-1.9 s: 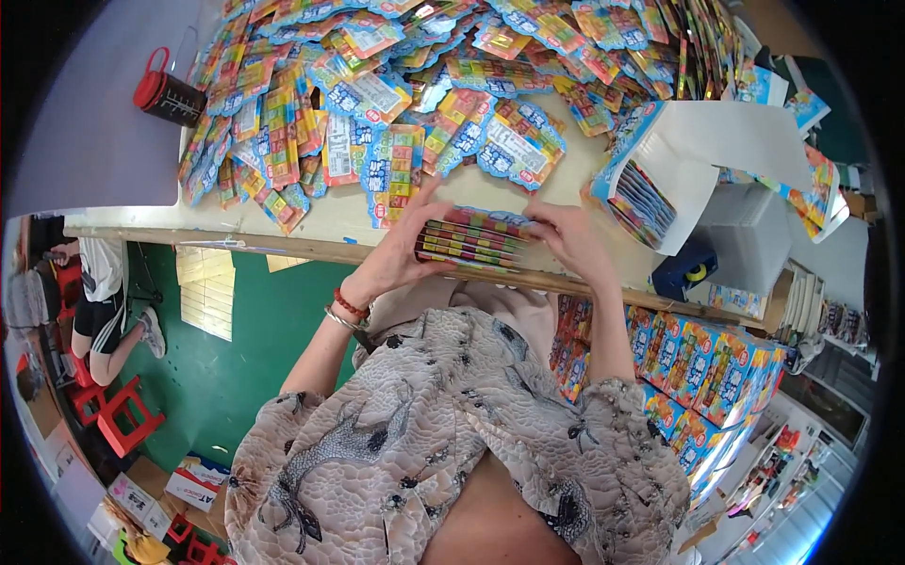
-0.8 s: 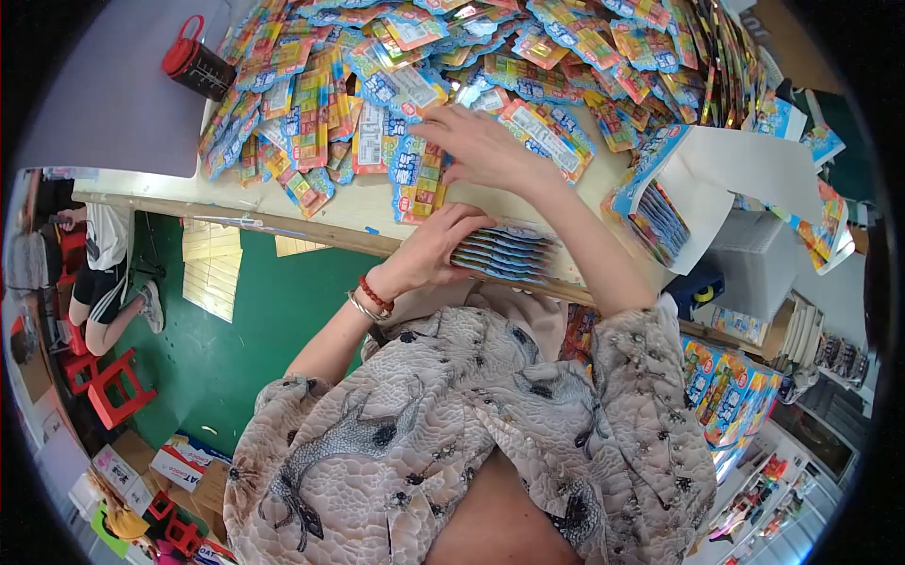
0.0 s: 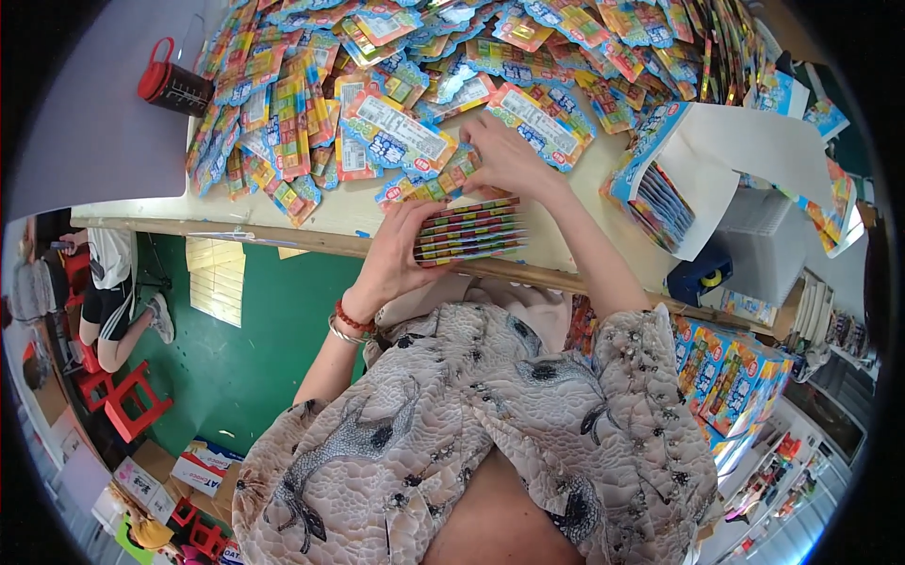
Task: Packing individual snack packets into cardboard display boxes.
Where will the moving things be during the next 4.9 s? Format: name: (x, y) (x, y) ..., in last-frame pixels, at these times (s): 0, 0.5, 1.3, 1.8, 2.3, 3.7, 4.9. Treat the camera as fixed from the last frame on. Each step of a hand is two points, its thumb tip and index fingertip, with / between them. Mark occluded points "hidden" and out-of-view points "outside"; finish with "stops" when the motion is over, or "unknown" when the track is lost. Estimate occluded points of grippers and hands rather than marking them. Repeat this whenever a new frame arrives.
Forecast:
stack of snack packets: (470, 233) (461, 233) (470, 235) (483, 221) (485, 218) (725, 177) (693, 166)
colorful snack packet: (433, 178) (465, 207) hidden hidden hidden hidden hidden
colorful snack packet: (400, 134) (400, 134) (487, 197) (509, 191) hidden hidden hidden
colorful snack packet: (537, 126) (537, 126) (537, 126) (540, 111) (524, 182) hidden hidden
left hand: (451, 262)/(446, 207) (443, 254)/(426, 178) (444, 259)/(423, 166) (446, 260)/(466, 178) (454, 256)/(436, 141) (682, 157)/(733, 133) (627, 138)/(626, 120)
right hand: (469, 174)/(469, 139) (502, 210)/(496, 196) (502, 188)/(501, 185) (550, 145)/(547, 116) (531, 193)/(515, 187) (687, 206)/(746, 179) (692, 220)/(723, 215)

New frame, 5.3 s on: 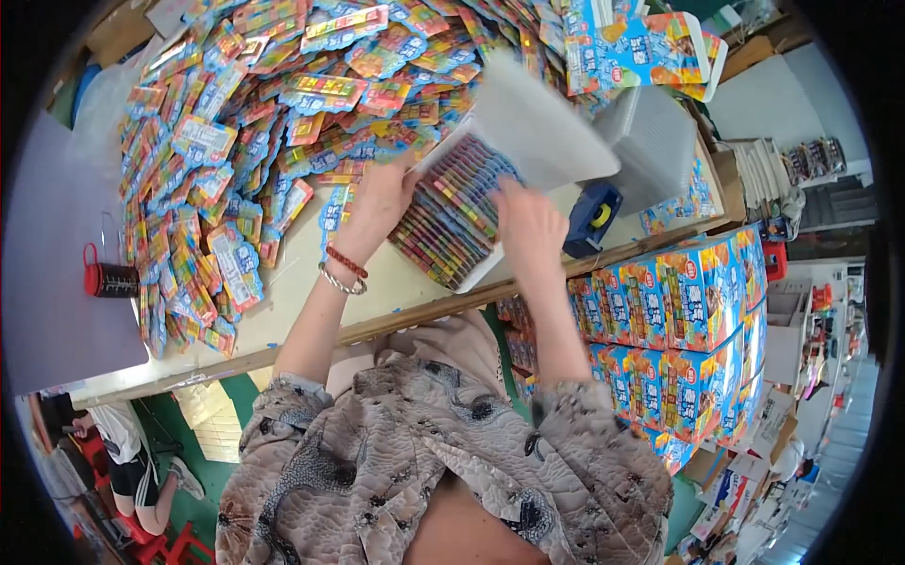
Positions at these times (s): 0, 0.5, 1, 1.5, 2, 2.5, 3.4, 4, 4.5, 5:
blue cardboard display box: (455, 212) (470, 221) (473, 214) (449, 206) (459, 201) (476, 201) (500, 199) (498, 207) stops
left hand: (417, 175)/(418, 162) (417, 209)/(426, 172) (420, 244)/(420, 203) (477, 291)/(485, 254) (469, 287)/(472, 249) (434, 140)/(431, 114) (455, 262)/(458, 215) (446, 254)/(455, 213) (444, 271)/(452, 248) (460, 281)/(495, 258)
right hand: (496, 199)/(496, 176) (486, 152)/(482, 149) (470, 156)/(464, 148) (523, 241)/(526, 234) (497, 231)/(537, 196) (523, 151)/(527, 154) (529, 273)/(534, 219) (532, 260)/(533, 221) (532, 271)/(531, 247) (518, 282)/(526, 257)

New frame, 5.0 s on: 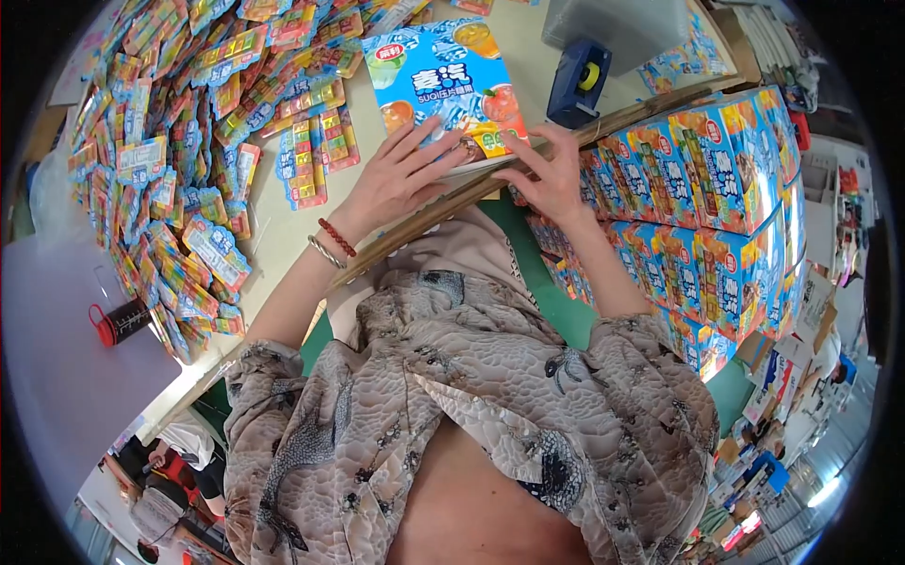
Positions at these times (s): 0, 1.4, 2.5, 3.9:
left hand: (438, 185)/(465, 151) (449, 167)/(467, 146) (455, 168)/(443, 127) (470, 158)/(462, 109)
right hand: (505, 169)/(503, 139) (569, 132)/(561, 140) (476, 137)/(469, 153) (515, 153)/(508, 149)

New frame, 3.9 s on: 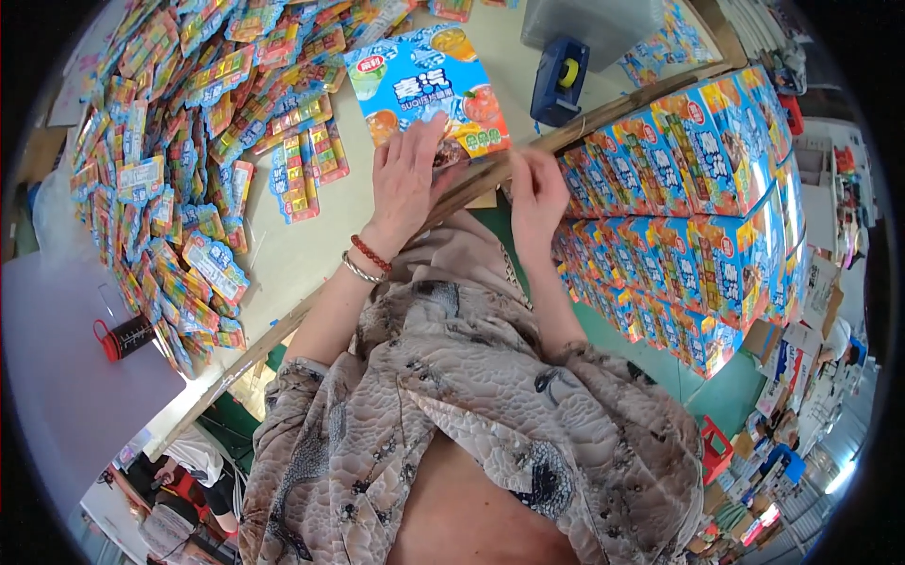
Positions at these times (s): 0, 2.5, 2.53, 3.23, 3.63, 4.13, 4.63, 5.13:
blue cardboard display box: (427, 96) (741, 345) (742, 346) (750, 353) stops
blue cardboard display box: hidden hidden hidden outside outside hidden (341, 125) (366, 105)
left hand: (455, 161)/(443, 111) (447, 208)/(445, 141) (442, 207)/(437, 142) (408, 212)/(411, 186) (386, 195)/(388, 173) (333, 150)/(331, 120) (337, 146)/(346, 114) (362, 152)/(380, 82)
right hand: (499, 152)/(492, 149) (752, 375)/(757, 361) (755, 374)/(758, 358) outside outside unknown

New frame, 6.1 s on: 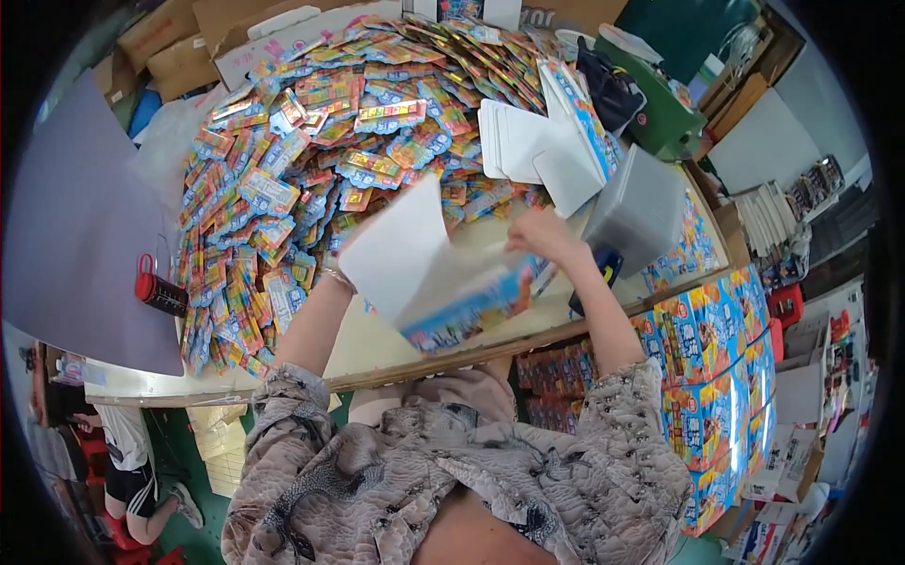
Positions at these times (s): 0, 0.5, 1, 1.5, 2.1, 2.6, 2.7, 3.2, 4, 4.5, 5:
blue cardboard display box: (467, 290) (455, 254) (466, 262) (500, 262) (505, 268) (491, 268) (491, 267) (496, 263) (496, 263) (502, 263) (534, 255)
clear plastic tray: hidden hidden hidden hidden hidden (644, 185) (644, 185) (646, 194) (737, 119) (499, 233) (536, 256)
left hand: (383, 213)/(412, 205) (490, 310)/(496, 260) (432, 321)/(453, 309) (490, 292)/(471, 280) (485, 313)/(487, 295) (482, 307)/(502, 267) (488, 306)/(504, 268) (482, 287)/(493, 252) (464, 275)/(442, 213) (471, 288)/(457, 248) (506, 289)/(484, 259)
right hand: (513, 254)/(517, 242) (504, 276)/(517, 286) (524, 249)/(522, 234) (551, 258)/(559, 232) (504, 256)/(501, 243) (630, 214)/(636, 208) (647, 222)/(655, 213) (652, 219)/(657, 220) (752, 134)/(751, 127) (539, 194)/(534, 185) (559, 226)/(545, 214)

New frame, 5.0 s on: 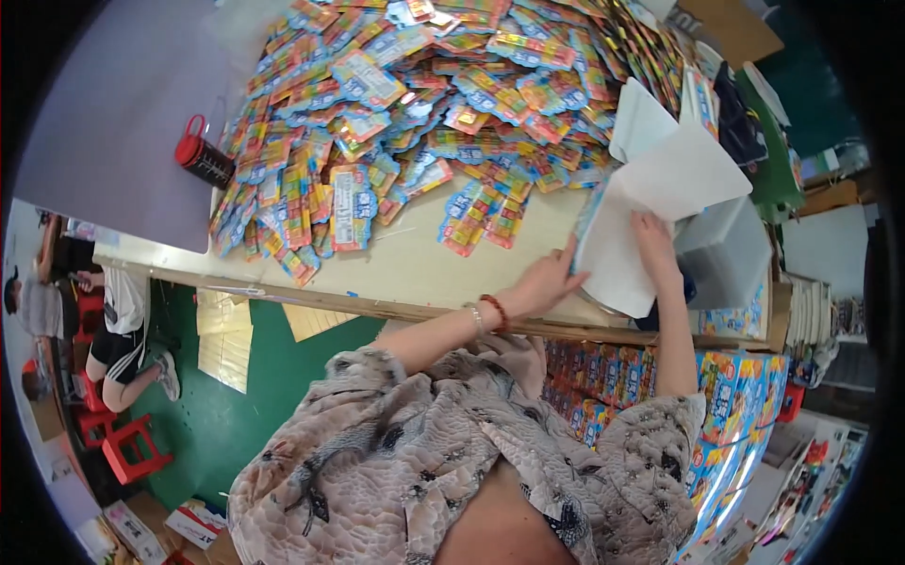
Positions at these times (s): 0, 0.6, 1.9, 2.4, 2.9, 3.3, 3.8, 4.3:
blue cardboard display box: (622, 254) (604, 231) stops
clear plastic tray: (625, 257) (614, 237) stops
bunch of snack packets: hidden (394, 124) (382, 146) (414, 219) (465, 177) (443, 184) (431, 210) (430, 223)
colorful snack packet: hidden hidden hidden (398, 246) (409, 222) (415, 250) (415, 248) (447, 252)
left hand: (582, 275)/(570, 236) (345, 141)/(347, 136) (376, 183)/(362, 175) (394, 230)/(382, 196) (397, 215)/(383, 208) (406, 245)/(434, 257) (414, 244)/(434, 262) (438, 247)/(457, 271)
right hand: (645, 234)/(637, 216) (428, 112)/(440, 89) (407, 125)/(410, 121) (460, 212)/(450, 198) (481, 199)/(501, 185) (482, 182)/(481, 164) (469, 207)/(466, 194) (472, 221)/(462, 203)

